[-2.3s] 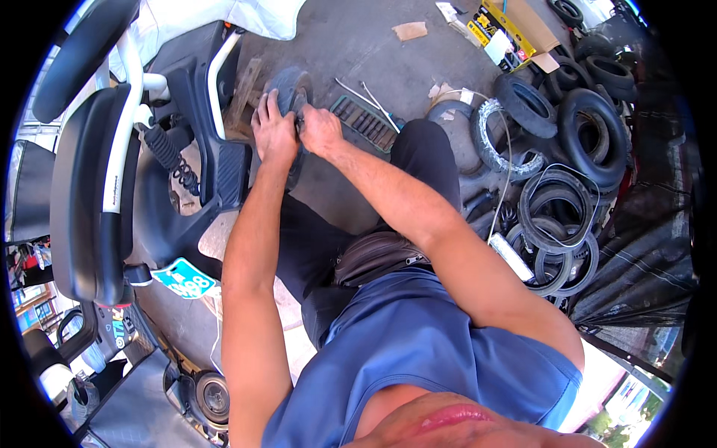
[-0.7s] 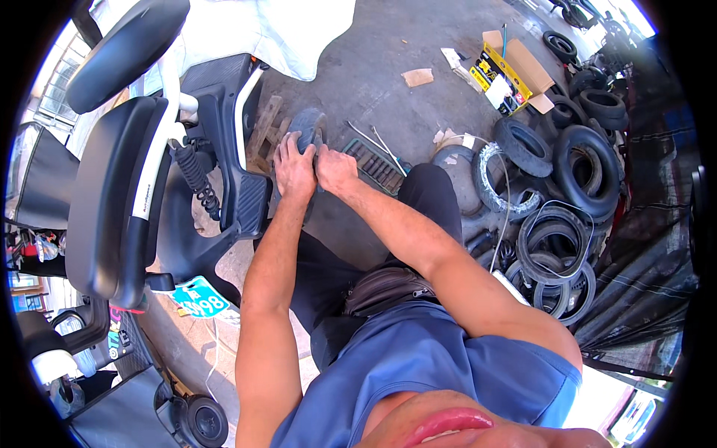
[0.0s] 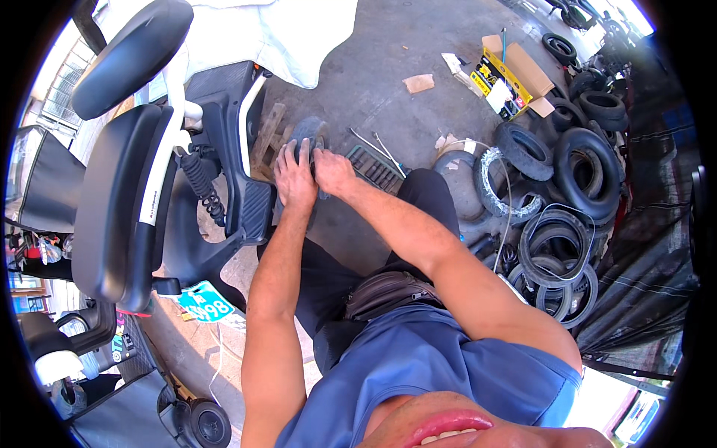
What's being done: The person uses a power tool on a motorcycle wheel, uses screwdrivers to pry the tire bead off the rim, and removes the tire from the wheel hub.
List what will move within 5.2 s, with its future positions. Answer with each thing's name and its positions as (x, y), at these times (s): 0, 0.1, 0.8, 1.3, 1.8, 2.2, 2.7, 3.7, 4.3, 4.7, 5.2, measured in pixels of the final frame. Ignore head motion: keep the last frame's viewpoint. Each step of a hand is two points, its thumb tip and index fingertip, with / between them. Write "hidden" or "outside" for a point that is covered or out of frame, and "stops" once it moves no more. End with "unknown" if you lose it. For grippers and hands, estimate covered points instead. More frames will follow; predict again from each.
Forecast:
scooter wheel with black tire and hub motor: (308, 151) (308, 152) (307, 152) (306, 151) (310, 153) (308, 154) (314, 151) (309, 167) (303, 175) (313, 165) (312, 168)
left hand: (311, 168)/(305, 140) (313, 171)/(304, 140) (310, 172)/(300, 138) (316, 171)/(303, 137) (316, 171)/(308, 139) (318, 167)/(313, 147) (322, 166)/(319, 160) (327, 164)/(320, 157) (324, 162)/(318, 158) (334, 153)/(330, 149) (332, 154)/(329, 149)
right hand: (317, 168)/(318, 164) (319, 170)/(318, 164) (313, 161)/(319, 162) (322, 164)/(322, 155) (318, 151)/(323, 159) (325, 165)/(327, 155) (324, 159)/(325, 158) (331, 153)/(335, 144) (322, 154)/(331, 148) (332, 145)/(342, 141) (332, 143)/(341, 141)

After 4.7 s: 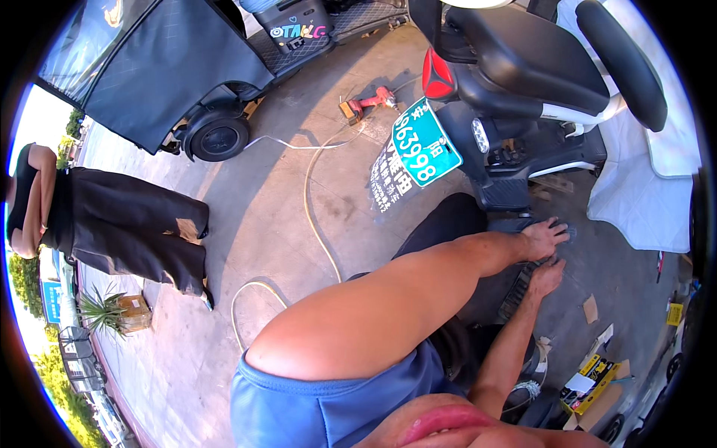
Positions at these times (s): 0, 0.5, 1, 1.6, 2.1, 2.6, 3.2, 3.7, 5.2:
scooter wheel with black tire and hub motor: (536, 237) (534, 237) (536, 235) (534, 237) (536, 237) (533, 235) (542, 231) (534, 233) (521, 243)
small metal valve key: hidden hidden hidden hidden hidden hidden (550, 253) (503, 288) (489, 305)
left hand: (548, 256)/(550, 251) (548, 255)/(551, 251) (549, 254)/(550, 250) (546, 251)/(548, 247) (546, 252)/(548, 247) (545, 250)/(547, 246) (539, 245)/(548, 240) (540, 244)/(559, 220) (446, 280)/(477, 270)
right hand: (554, 253)/(556, 260) (555, 253)/(555, 259) (552, 253)/(552, 250) (549, 252)/(550, 254) (550, 252)/(551, 253) (549, 251)/(550, 252) (545, 247)/(545, 242) (500, 282)/(500, 284) unknown

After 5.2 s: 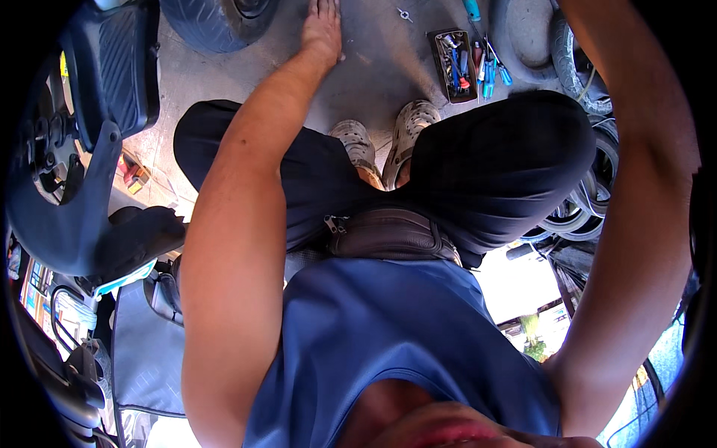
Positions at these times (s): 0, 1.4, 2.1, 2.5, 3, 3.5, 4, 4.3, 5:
scooter wheel with black tire and hub motor: (224, 13) (224, 13) (224, 13) (224, 13) (224, 13) (224, 13) outside outside outside
left hand: (342, 57)/(338, 4) (354, 34)/outside unknown

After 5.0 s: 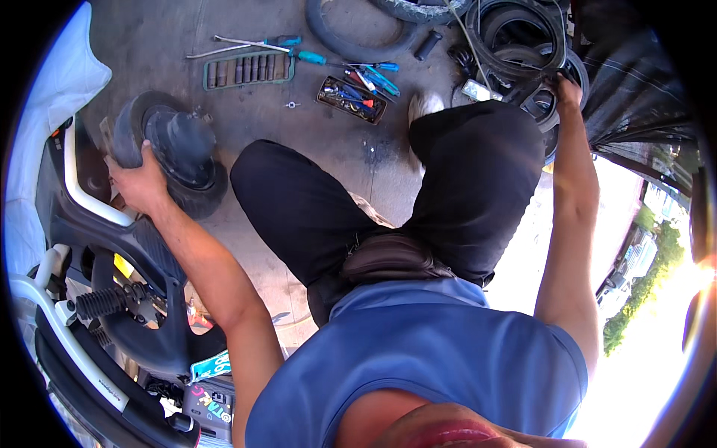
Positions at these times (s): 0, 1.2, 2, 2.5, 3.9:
left hand: (147, 140)/(109, 155) (146, 145)/(114, 151) (144, 169)/(127, 173) (151, 162)/(130, 175) (184, 176)/(164, 198)
right hand: (553, 68)/(551, 67) (238, 28)/(207, 23) (150, 151)/(134, 168) (156, 149)/(131, 171) (149, 141)/(131, 157)

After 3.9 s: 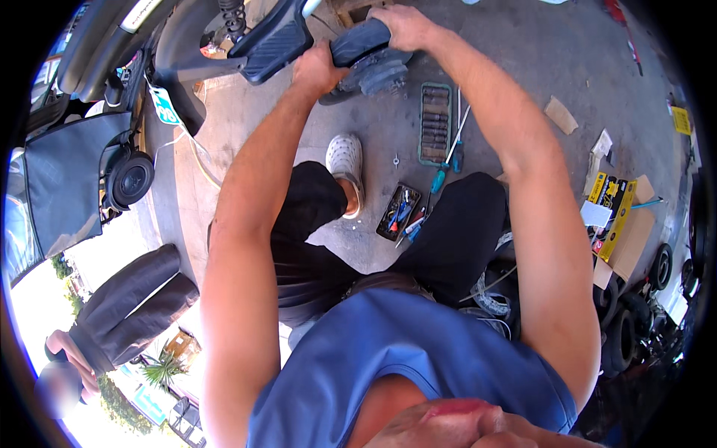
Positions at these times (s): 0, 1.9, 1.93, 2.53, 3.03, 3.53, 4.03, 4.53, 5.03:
scooter wheel with black tire and hub motor: (365, 62) (330, 64) (331, 64) (347, 67) (368, 62) (367, 63) (370, 59) stops
long pry screwdriver with teal handle: (454, 149) (454, 149) (454, 149) (454, 149) (454, 149) (473, 115) (465, 59) (439, 69) (440, 96)
left hand: (344, 71)/(326, 48) (297, 57)/(274, 36) (296, 57)/(274, 37) (322, 57)/(302, 44) (357, 53)/(336, 22) (356, 49)/(332, 23) (368, 47)/(342, 19) (376, 40)/(352, 6) (362, 49)/(344, 12)
right hand: (386, 38)/(374, 17) (396, 74)/(374, 67) (395, 73)/(374, 67) (405, 70)/(400, 71) (458, 138)/(463, 145) (464, 117)/(468, 117) (444, 54)/(442, 51) (410, 63)/(407, 64) (419, 79)/(417, 74)

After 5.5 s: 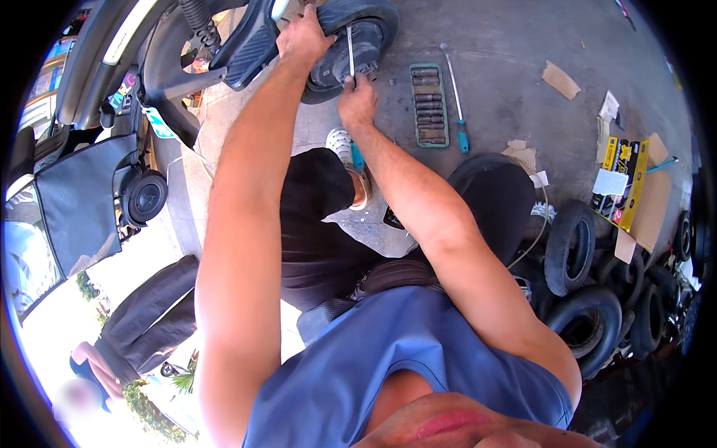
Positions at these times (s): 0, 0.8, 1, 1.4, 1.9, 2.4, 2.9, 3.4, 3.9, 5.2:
scooter wheel with black tire and hub motor: (350, 47) (360, 52) (360, 51) (356, 44) (356, 45) (353, 47) (356, 44) (353, 47) (363, 39) (363, 26)
long pry screwdriver with teal handle: (353, 95) (342, 72) (345, 72) (336, 91) (336, 87) (340, 83) (342, 80) (341, 82) (359, 67) (371, 77)
long pry screwdriver with teal handle: (456, 99) (456, 99) (467, 95) (472, 34) (456, 16) (429, 13) (408, 4) (455, 45) (363, 63) (354, 45)
left hand: (321, 35)/(313, 16) (349, 46)/outside (351, 49)/(331, 5) (347, 51)/(333, 15) (347, 53)/(327, 14) (347, 48)/(310, 19) (342, 45)/(304, 20) (351, 38)/(309, 13) (375, 21)/outside (349, 47)/(321, 34)
right hand: (345, 77)/(348, 81) (440, 88)/(451, 84) (461, 98)/(468, 93) (459, 39)/(465, 33) (445, 22)/(456, 19) (449, 22)/(455, 12) (436, 15)/(441, 7) (469, 84)/(467, 76) (320, 90)/(335, 87) (381, 62)/(380, 68)

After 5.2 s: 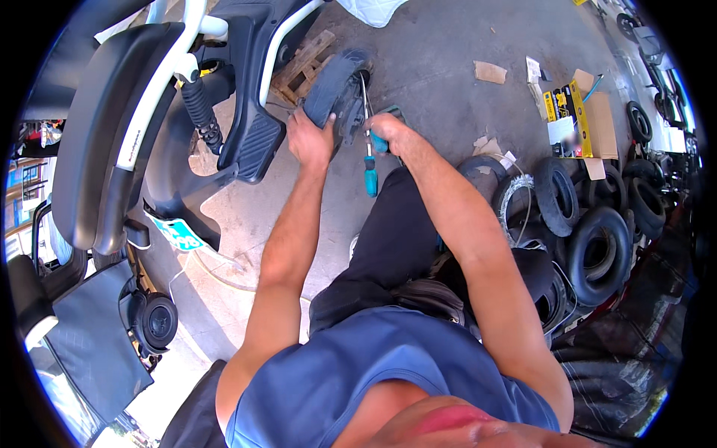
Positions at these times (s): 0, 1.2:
scooter wheel with black tire and hub motor: (338, 95) (337, 110)
long pry screwdriver with teal handle: (371, 118) (391, 65)
left hand: (333, 118)/(304, 112) (332, 96)/(302, 93)
right hand: (363, 122)/(362, 128) (436, 56)/(427, 51)

